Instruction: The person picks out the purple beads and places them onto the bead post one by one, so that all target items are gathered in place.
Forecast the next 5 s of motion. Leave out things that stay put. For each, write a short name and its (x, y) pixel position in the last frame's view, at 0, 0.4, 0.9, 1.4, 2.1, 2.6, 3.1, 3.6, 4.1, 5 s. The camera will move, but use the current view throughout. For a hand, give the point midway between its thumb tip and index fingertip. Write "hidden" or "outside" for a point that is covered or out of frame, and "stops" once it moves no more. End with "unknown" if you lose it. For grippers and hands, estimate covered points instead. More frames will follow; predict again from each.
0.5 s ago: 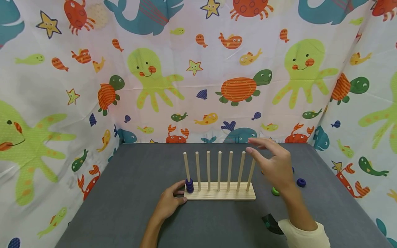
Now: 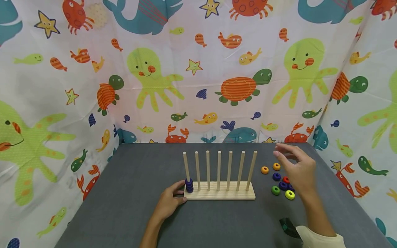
purple ring bead: (300, 182) (300, 182) (300, 182) (300, 182) (301, 182) (301, 181) (301, 176) (294, 165) (282, 158) (268, 146)
right hand: (276, 149) (289, 152) (298, 158) (303, 169) (302, 176) (301, 178) (300, 173) (292, 163) (281, 156) (267, 146)

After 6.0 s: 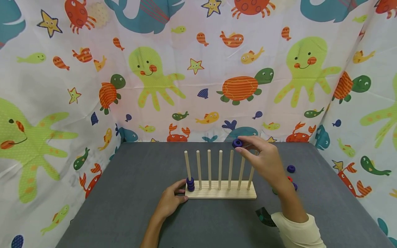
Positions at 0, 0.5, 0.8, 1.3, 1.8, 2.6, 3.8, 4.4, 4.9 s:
purple ring bead: (238, 143) (221, 146) (212, 146) (200, 149) (192, 150) (186, 151) (190, 177) stops
right hand: (239, 144) (223, 147) (214, 148) (203, 149) (195, 152) (188, 152) (226, 148) (255, 151) (274, 159)

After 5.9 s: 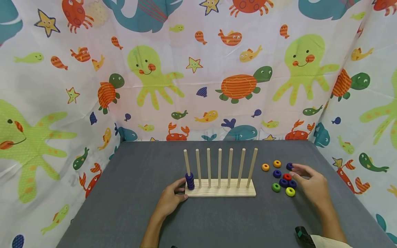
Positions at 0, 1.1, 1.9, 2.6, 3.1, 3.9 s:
purple ring bead: (292, 184) (293, 184) (292, 177) (279, 161) (271, 149) (250, 141)
right hand: (291, 168) (292, 180) (290, 174) (278, 160) (270, 148) (251, 142)

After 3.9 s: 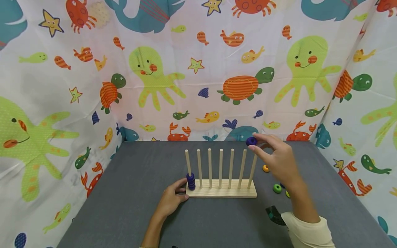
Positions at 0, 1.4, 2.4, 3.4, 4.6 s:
purple ring bead: (251, 142) (212, 146) (190, 149) (190, 172) (190, 172)
right hand: (253, 142) (214, 147) (193, 150) (191, 149) (257, 140)

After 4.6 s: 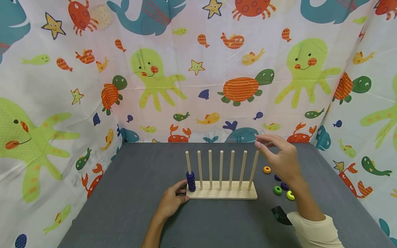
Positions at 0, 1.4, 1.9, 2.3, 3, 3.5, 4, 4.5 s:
right hand: (257, 142) (290, 157) (290, 163) (291, 166) (291, 168) (290, 171) (291, 171) (282, 164)

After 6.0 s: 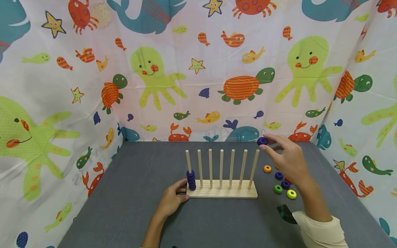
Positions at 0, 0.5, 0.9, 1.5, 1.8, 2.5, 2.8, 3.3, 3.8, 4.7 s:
purple ring bead: (262, 141) (247, 142) (232, 144) (221, 146) (213, 148) (200, 151) (194, 151) (189, 150) (188, 149) (190, 169)
right hand: (262, 142) (248, 142) (233, 145) (223, 147) (215, 149) (202, 151) (196, 151) (191, 150) (189, 149) (205, 146)

